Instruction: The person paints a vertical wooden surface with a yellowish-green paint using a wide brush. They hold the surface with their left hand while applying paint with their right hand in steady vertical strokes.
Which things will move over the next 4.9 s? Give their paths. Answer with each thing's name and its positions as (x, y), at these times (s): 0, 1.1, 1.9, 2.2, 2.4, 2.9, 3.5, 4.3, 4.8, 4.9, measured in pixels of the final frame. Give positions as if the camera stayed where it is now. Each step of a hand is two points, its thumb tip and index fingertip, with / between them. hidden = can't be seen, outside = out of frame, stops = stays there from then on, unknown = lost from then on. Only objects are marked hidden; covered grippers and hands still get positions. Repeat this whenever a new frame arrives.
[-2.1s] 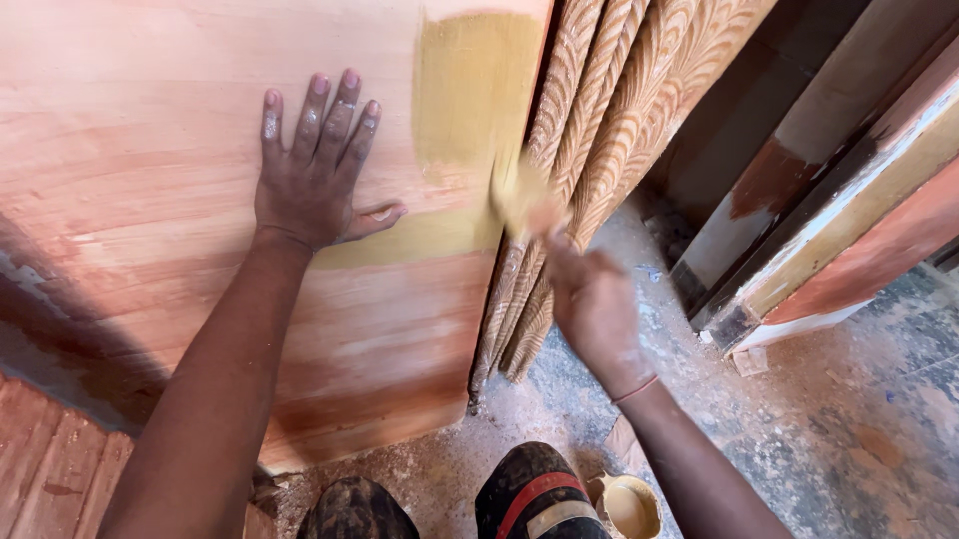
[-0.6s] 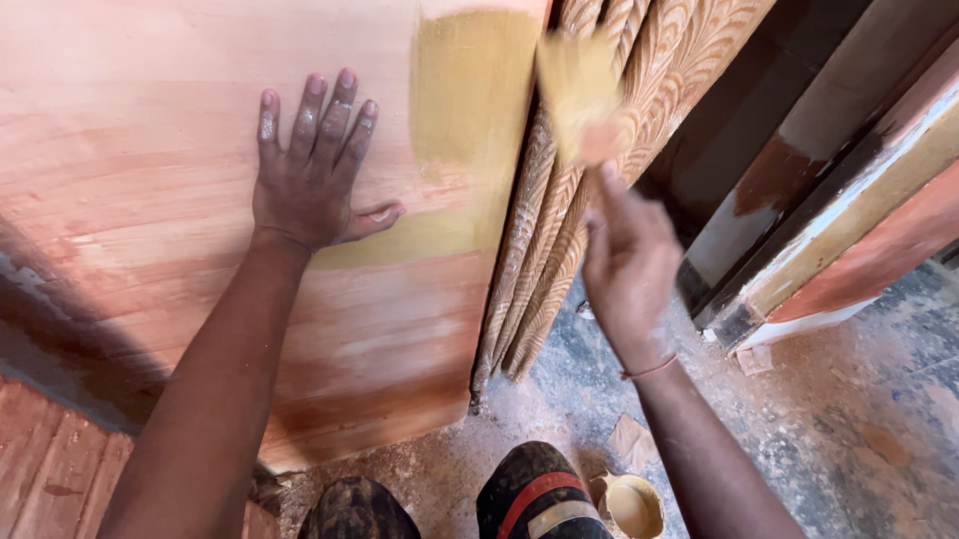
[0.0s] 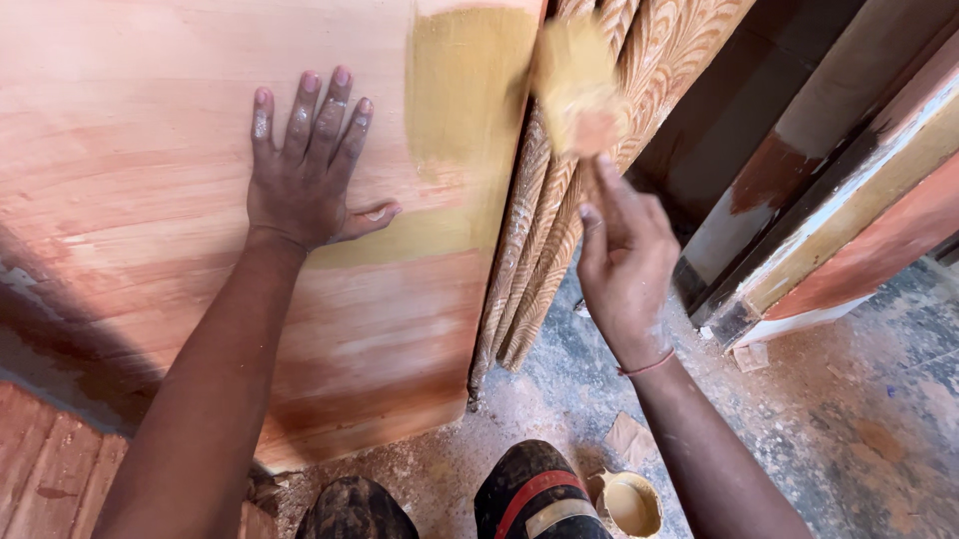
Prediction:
wide wooden-handled paintbrush: (590, 127) (525, 301) (504, 320) (546, 158) (558, 151) (503, 249) (477, 250) (458, 220) (487, 151) (503, 115)
left hand: (402, 200)/(363, 101) (395, 196)/(357, 97) (397, 198)/(358, 102) (397, 199)/(357, 105) (397, 199)/(357, 103) (392, 216)/(362, 95) (365, 252)/(364, 104) (332, 262)/(338, 159) (319, 251)/(334, 171) (317, 256)/(332, 175)
right hand: (588, 218)/(601, 175) (546, 309)/(535, 316) (522, 334)/(509, 327) (558, 234)/(564, 193) (556, 240)/(561, 197) (533, 286)/(520, 280) (487, 291)/(473, 266) (468, 268)/(458, 241) (502, 221)/(491, 186) (510, 216)/(509, 166)

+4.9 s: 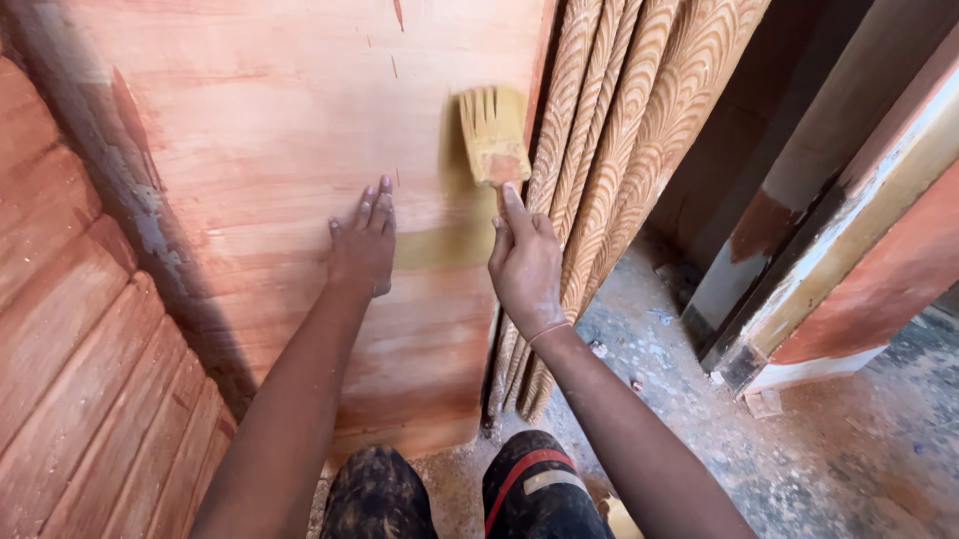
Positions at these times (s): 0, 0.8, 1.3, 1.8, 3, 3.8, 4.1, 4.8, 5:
wide wooden-handled paintbrush: (501, 162) (509, 164) (486, 215) (466, 296) (474, 255) (470, 285) (473, 225) (469, 245) (493, 190)
left hand: (372, 259)/(388, 203) (375, 285)/(388, 208) (377, 288)/(390, 211) (375, 287)/(385, 210) (376, 298)/(384, 208) (382, 306)/(385, 210) (377, 312)/(384, 216) (367, 307)/(381, 207) (374, 314)/(383, 211)
right hand: (504, 224)/(504, 193) (514, 209)/(512, 186) (497, 247)/(491, 231) (479, 300)/(473, 298) (479, 282)/(476, 277) (479, 309)/(481, 300) (483, 260)/(485, 239) (480, 278)/(487, 259) (489, 250)/(510, 223)

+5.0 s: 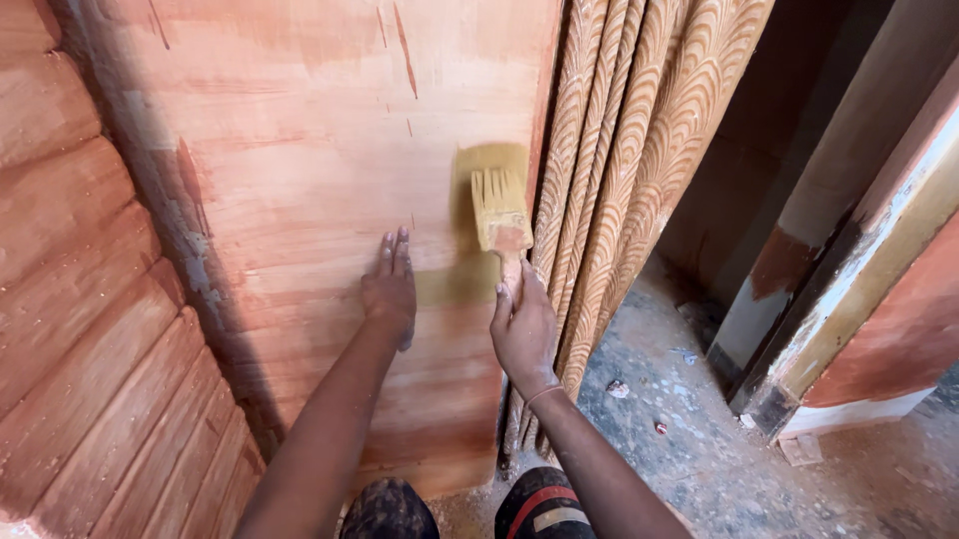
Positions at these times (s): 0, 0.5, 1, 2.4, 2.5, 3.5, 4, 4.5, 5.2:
wide wooden-handled paintbrush: (506, 234) (478, 338) (480, 276) (499, 338) (499, 336) (534, 332) (494, 345) (476, 351) (484, 356)
left hand: (397, 351)/(406, 254) (432, 320)/(412, 255) (424, 321)/(415, 289) (410, 382)/(383, 337) (411, 383)/(387, 345) (377, 365)/(390, 349) (385, 373)/(397, 356) (369, 370)/(385, 355) (434, 402)/(417, 344)
right hand: (503, 289)/(523, 264) (467, 370)/(467, 373) (487, 310)/(478, 316) (514, 372)/(504, 368) (513, 374)/(503, 367) (531, 373)/(534, 352) (514, 381)/(511, 357) (495, 394)/(493, 366) (504, 391)/(501, 369)

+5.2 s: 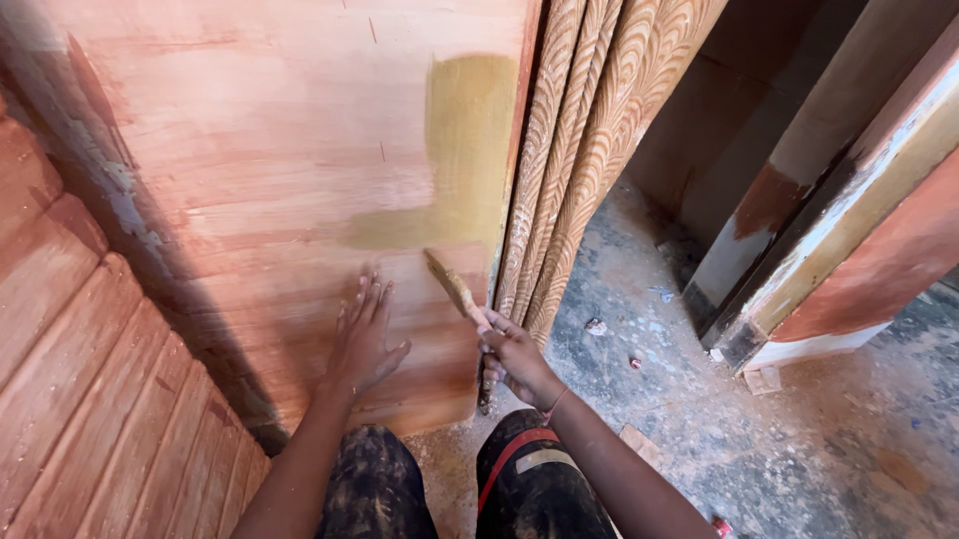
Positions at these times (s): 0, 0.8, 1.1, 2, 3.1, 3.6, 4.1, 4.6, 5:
wide wooden-handled paintbrush: (462, 295) (488, 279) (493, 280) (452, 296) (512, 281) (467, 286) (516, 278) (450, 287) (499, 275)
left hand: (408, 343)/(387, 282) (392, 349)/(370, 291) (393, 350)/(370, 292) (399, 351)/(377, 294) stops
right hand: (484, 332)/(480, 308) (496, 321)/(494, 297) (494, 323)/(493, 298) (479, 337)/(475, 311) (512, 319)/(513, 299) (487, 325)/(479, 302) (512, 317)/(512, 299) (478, 330)/(471, 307) (494, 321)/(497, 295)

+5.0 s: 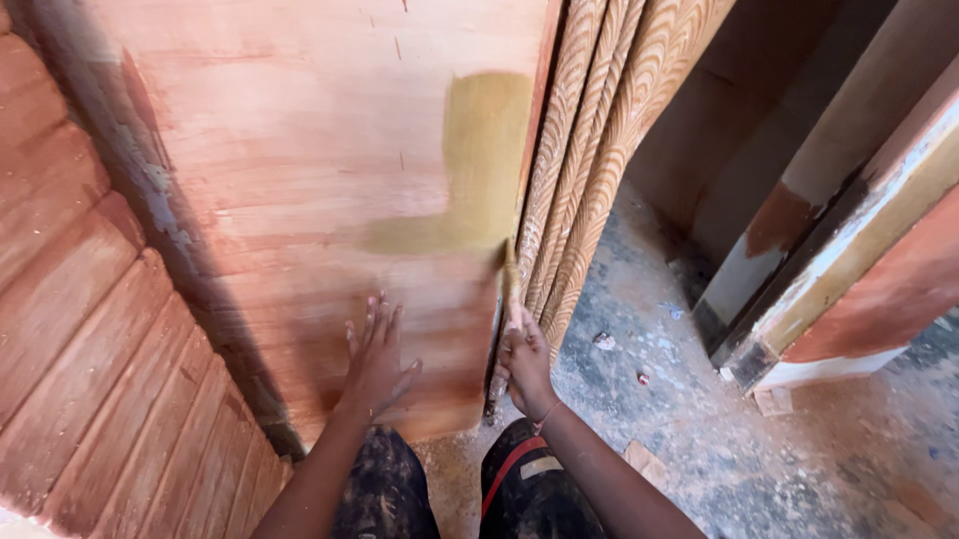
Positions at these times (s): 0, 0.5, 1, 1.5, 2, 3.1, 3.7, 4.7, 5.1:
wide wooden-handled paintbrush: (512, 284) (501, 287) (464, 291) (513, 281) (480, 289) (531, 285) (540, 287) (471, 293) (520, 285)
right hand: (507, 330)/(511, 304) (505, 330)/(502, 307) (491, 336)/(483, 314) (508, 323)/(508, 305) (502, 327)/(493, 308) (523, 325)/(523, 305) (529, 324)/(532, 308) (491, 332)/(485, 312) (515, 323)/(517, 309)

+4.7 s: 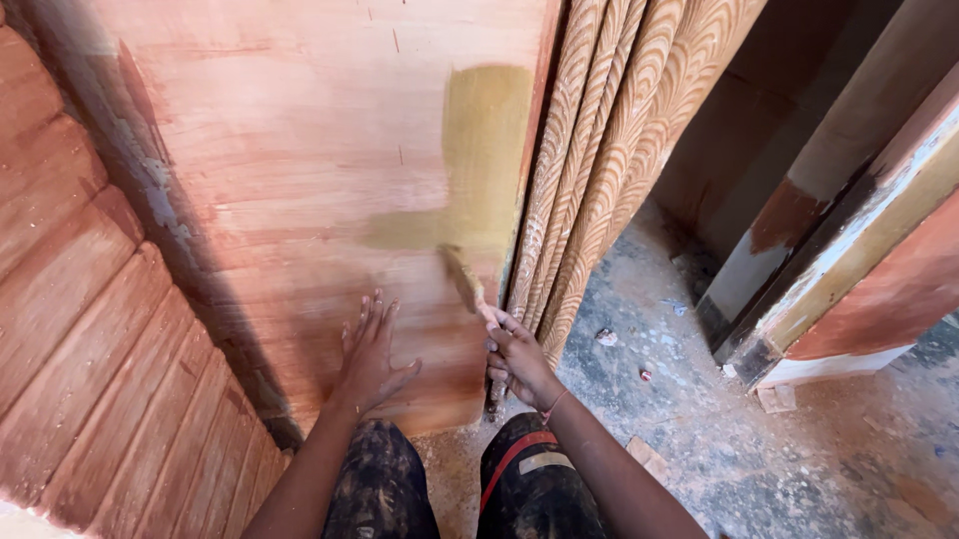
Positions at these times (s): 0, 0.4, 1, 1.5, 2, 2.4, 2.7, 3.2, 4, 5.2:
wide wooden-handled paintbrush: (472, 290) (521, 282) (529, 283) (414, 302) (502, 290) (431, 297) (500, 275) (463, 281) (500, 281) (429, 296)
left hand: (421, 363)/(394, 299) (423, 366)/(397, 300) (422, 366)/(395, 300) (421, 359)/(389, 295) (420, 354)/(385, 292) (414, 310)/(369, 275) (424, 306)/(389, 280) (397, 314)/(377, 288) (422, 287)/(395, 261) (418, 307)/(384, 274)
right hand: (491, 330)/(485, 309) (516, 321)/(518, 307) (515, 321)/(520, 308) (447, 337)/(441, 315) (486, 332)/(496, 311) (463, 339)/(460, 318) (483, 323)/(495, 304) (463, 326)/(471, 301) (488, 324)/(500, 305) (453, 336)/(451, 315)

